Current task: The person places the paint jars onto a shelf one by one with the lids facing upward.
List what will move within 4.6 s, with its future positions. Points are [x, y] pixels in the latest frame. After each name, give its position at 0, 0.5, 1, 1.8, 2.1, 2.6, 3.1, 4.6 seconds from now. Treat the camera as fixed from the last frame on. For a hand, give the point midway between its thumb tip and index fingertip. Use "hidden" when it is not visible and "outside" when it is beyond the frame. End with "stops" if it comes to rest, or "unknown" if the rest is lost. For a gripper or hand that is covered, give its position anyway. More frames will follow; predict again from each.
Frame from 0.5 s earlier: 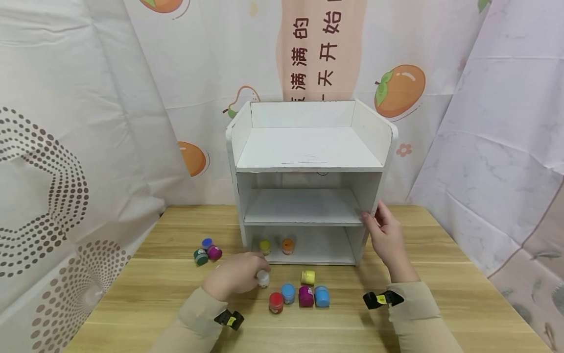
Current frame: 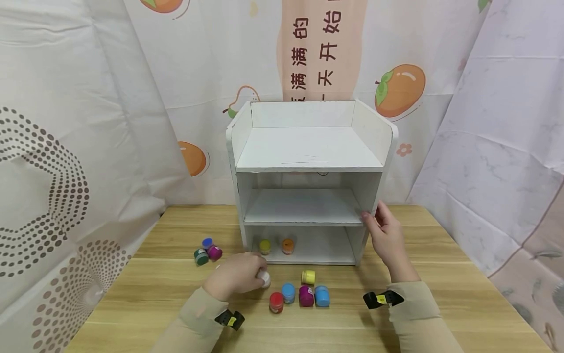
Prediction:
white paint jar: [264, 278] [264, 279] [263, 281] [265, 278] [265, 278] [265, 278] [260, 269] [288, 255]
left hand: [270, 283] [270, 283] [272, 268] [271, 278] [270, 282] [269, 282] [266, 273] [294, 257]

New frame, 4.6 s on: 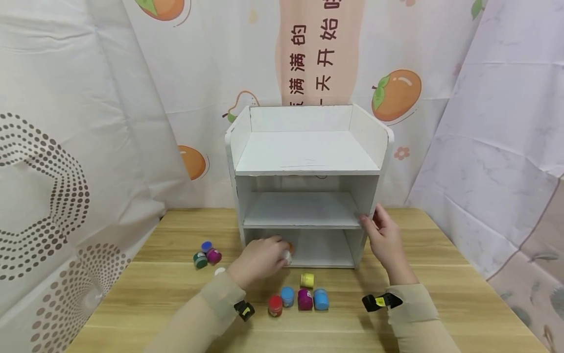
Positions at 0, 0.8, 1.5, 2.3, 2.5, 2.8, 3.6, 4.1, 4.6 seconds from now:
white paint jar: [286, 258] [301, 248] [309, 246] [314, 248] stops
left hand: [292, 259] [307, 253] [315, 252] stops

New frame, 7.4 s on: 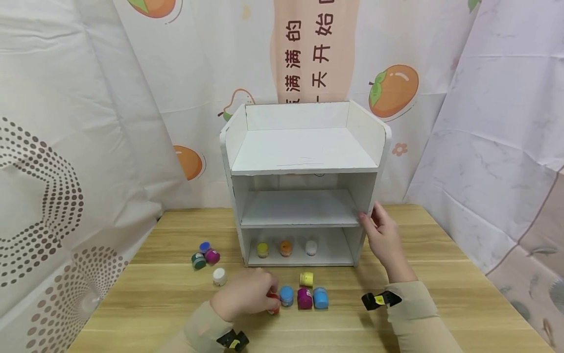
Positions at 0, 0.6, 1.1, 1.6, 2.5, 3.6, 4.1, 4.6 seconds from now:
red paint jar: [273, 303] [259, 289] [258, 290] [258, 287] [259, 286] stops
left hand: [278, 305] [265, 291] [266, 282] [264, 291] [264, 291] [268, 280] [269, 287] [267, 288]

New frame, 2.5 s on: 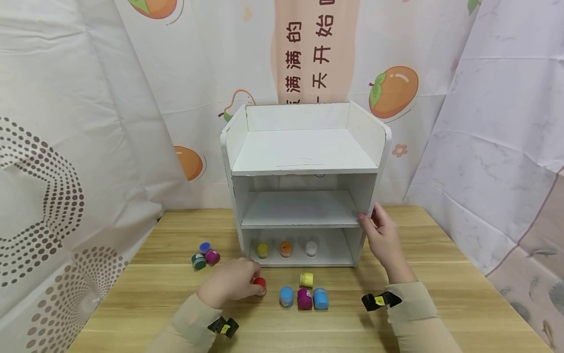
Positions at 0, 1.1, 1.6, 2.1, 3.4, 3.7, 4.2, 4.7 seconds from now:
red paint jar: [259, 286] [260, 287] [260, 286] [260, 283] [268, 273] [279, 266] [299, 259] [314, 256]
left hand: [264, 291] [268, 281] [269, 288] [267, 289] [277, 278] [288, 270] [305, 265] [321, 262]

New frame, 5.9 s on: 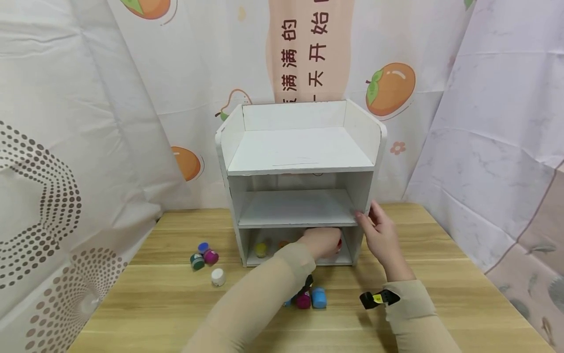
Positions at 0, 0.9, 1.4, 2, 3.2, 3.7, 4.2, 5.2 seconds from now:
left hand: [341, 251] [340, 250] [341, 247] [340, 249] [314, 254] [282, 253] [272, 259] [296, 292]

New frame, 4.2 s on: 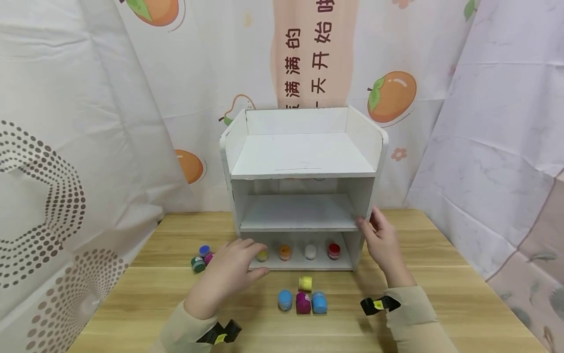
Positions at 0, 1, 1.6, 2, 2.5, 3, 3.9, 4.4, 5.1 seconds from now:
light blue paint jar: [285, 300] [285, 300] [285, 299] [283, 297] [283, 297] [283, 299] [282, 297] [274, 285] [259, 267]
left hand: [273, 263] [297, 297] [294, 304] [287, 301] [293, 296] [292, 293] [289, 305] [285, 289] [269, 270]

